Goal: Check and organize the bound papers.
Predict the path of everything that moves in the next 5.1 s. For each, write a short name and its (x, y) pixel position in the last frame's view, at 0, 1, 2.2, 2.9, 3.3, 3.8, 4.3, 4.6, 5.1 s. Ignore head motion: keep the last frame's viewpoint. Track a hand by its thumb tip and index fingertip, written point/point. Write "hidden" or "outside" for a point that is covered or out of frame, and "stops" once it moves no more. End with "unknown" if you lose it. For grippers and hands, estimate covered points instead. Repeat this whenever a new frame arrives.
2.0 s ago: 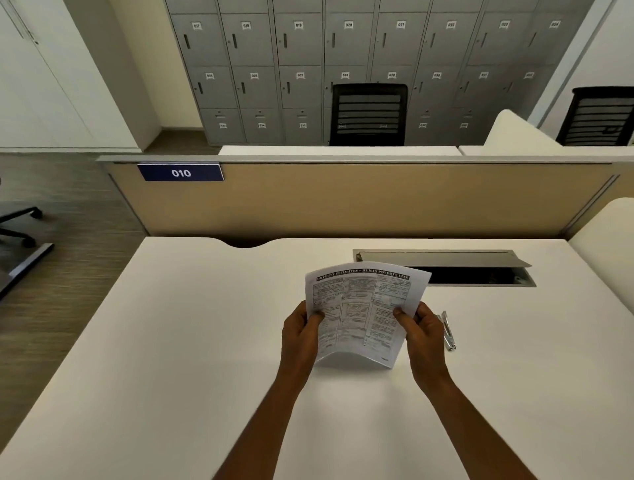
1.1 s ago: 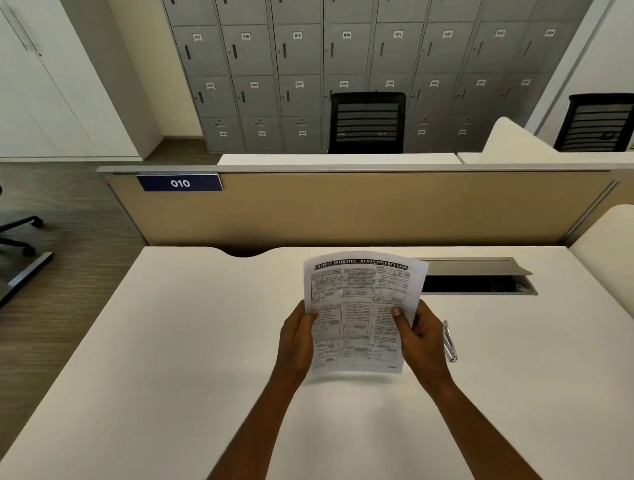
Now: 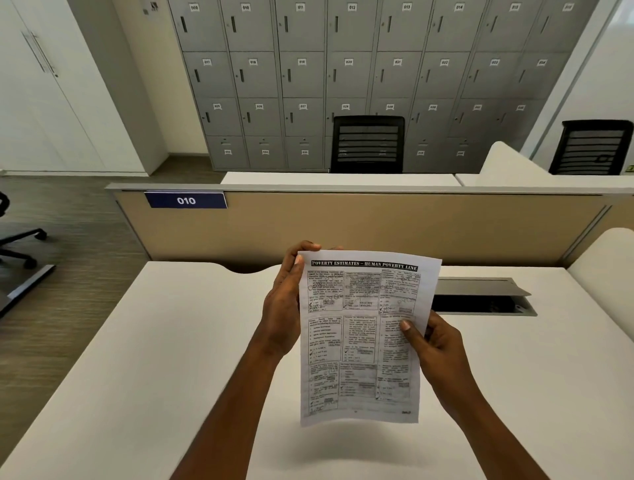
left hand: (303, 257)/(321, 250) (298, 255)/(317, 249) (290, 258)/(313, 249) (290, 252)/(304, 239) (312, 311)/(327, 302) (303, 321)/(320, 314) (315, 340)/(327, 327) (315, 346)/(328, 330) (314, 336)/(323, 318)
right hand: (404, 324)/(398, 308) (399, 323)/(393, 310) (395, 324)/(386, 313) (398, 324)/(390, 312) (404, 327)/(396, 317) (394, 331)/(391, 315) (387, 344)/(388, 327) stops

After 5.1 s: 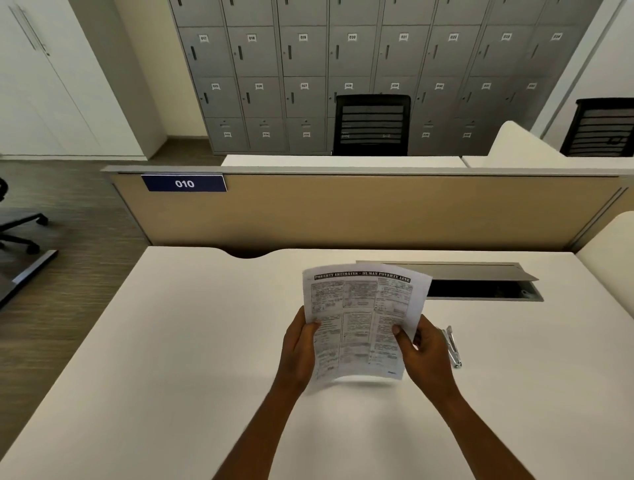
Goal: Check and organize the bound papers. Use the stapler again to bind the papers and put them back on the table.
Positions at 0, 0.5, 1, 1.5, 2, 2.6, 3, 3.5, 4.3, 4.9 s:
printed paper sheets: (361, 323) (359, 330) (359, 342) (360, 347) (364, 341) (350, 324) (321, 311) (330, 346) (338, 350) (329, 369)
small silver stapler: (452, 347) (452, 347) (452, 347) (452, 347) (452, 347) (452, 347) (452, 347) (445, 330) (430, 278) (391, 334)
left hand: (317, 322)/(326, 303) (296, 256)/(320, 252) (291, 250)/(314, 240) (291, 253)/(315, 247) (311, 268)/(317, 266) (311, 268)/(320, 266) (308, 270)/(316, 268) (319, 291)/(328, 292) (333, 296)/(340, 297) (336, 304)/(341, 306)
right hand: (394, 327)/(393, 313) (397, 320)/(393, 306) (396, 325)/(389, 311) (395, 328)/(388, 313) (401, 330)/(395, 315) (400, 342)/(397, 328) (437, 337)/(460, 335) (439, 342)/(452, 346) (414, 287)/(404, 281) (369, 314)/(368, 297)

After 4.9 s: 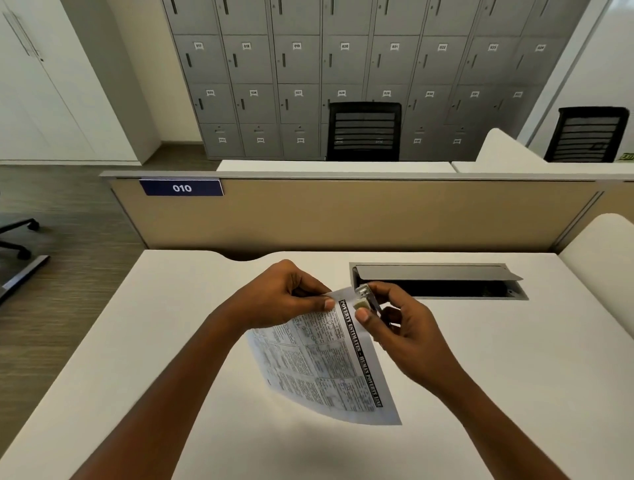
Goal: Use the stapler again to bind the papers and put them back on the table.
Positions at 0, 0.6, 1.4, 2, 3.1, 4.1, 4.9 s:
printed paper sheets: (323, 361) (317, 381) (318, 389) (326, 391) (352, 319) (346, 312) (359, 298)
small silver stapler: (369, 301) (354, 321) (360, 317) (366, 317) hidden (427, 333) hidden
left hand: (330, 300)/(334, 302) (331, 318)/(334, 319) (337, 320)/(339, 321) (343, 322)/(344, 324) (307, 271)/(309, 258) (310, 277)/(312, 263) (306, 256)/(308, 239)
right hand: (360, 308)/(359, 293) (333, 335)/(340, 313) (342, 339)/(348, 322) (347, 337)/(357, 329) (422, 316)/(425, 307) (421, 336)/(432, 340) (404, 304)/(398, 292)

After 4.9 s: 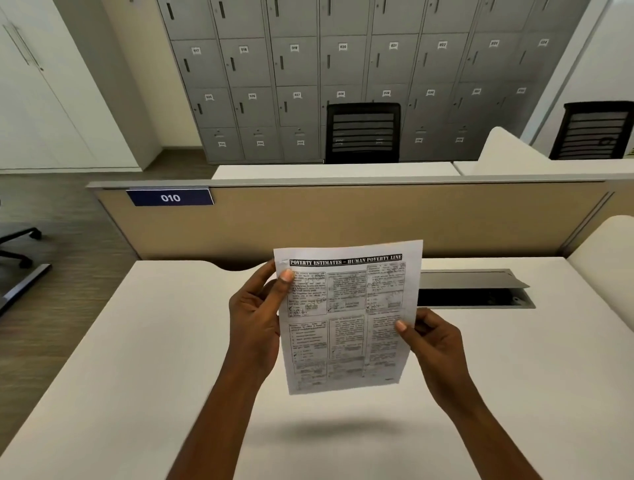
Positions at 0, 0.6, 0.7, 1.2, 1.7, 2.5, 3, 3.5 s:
printed paper sheets: (348, 319) (369, 330) (370, 342) (373, 387) (372, 376) stops
left hand: (289, 275)/(291, 257) (321, 339)/(325, 333) (323, 347)/(324, 342) (332, 379)/(335, 382) (336, 367)/(329, 377) (340, 383)/(326, 357) (341, 387)/(327, 358) (339, 379)/(317, 348)
right hand: (398, 323)/(392, 310) (409, 315)/(408, 312) (404, 323)/(404, 325) (402, 363)/(405, 358) (396, 355)/(408, 344) (397, 358)/(409, 347) (435, 364)/(439, 370) (423, 353)/(441, 354)

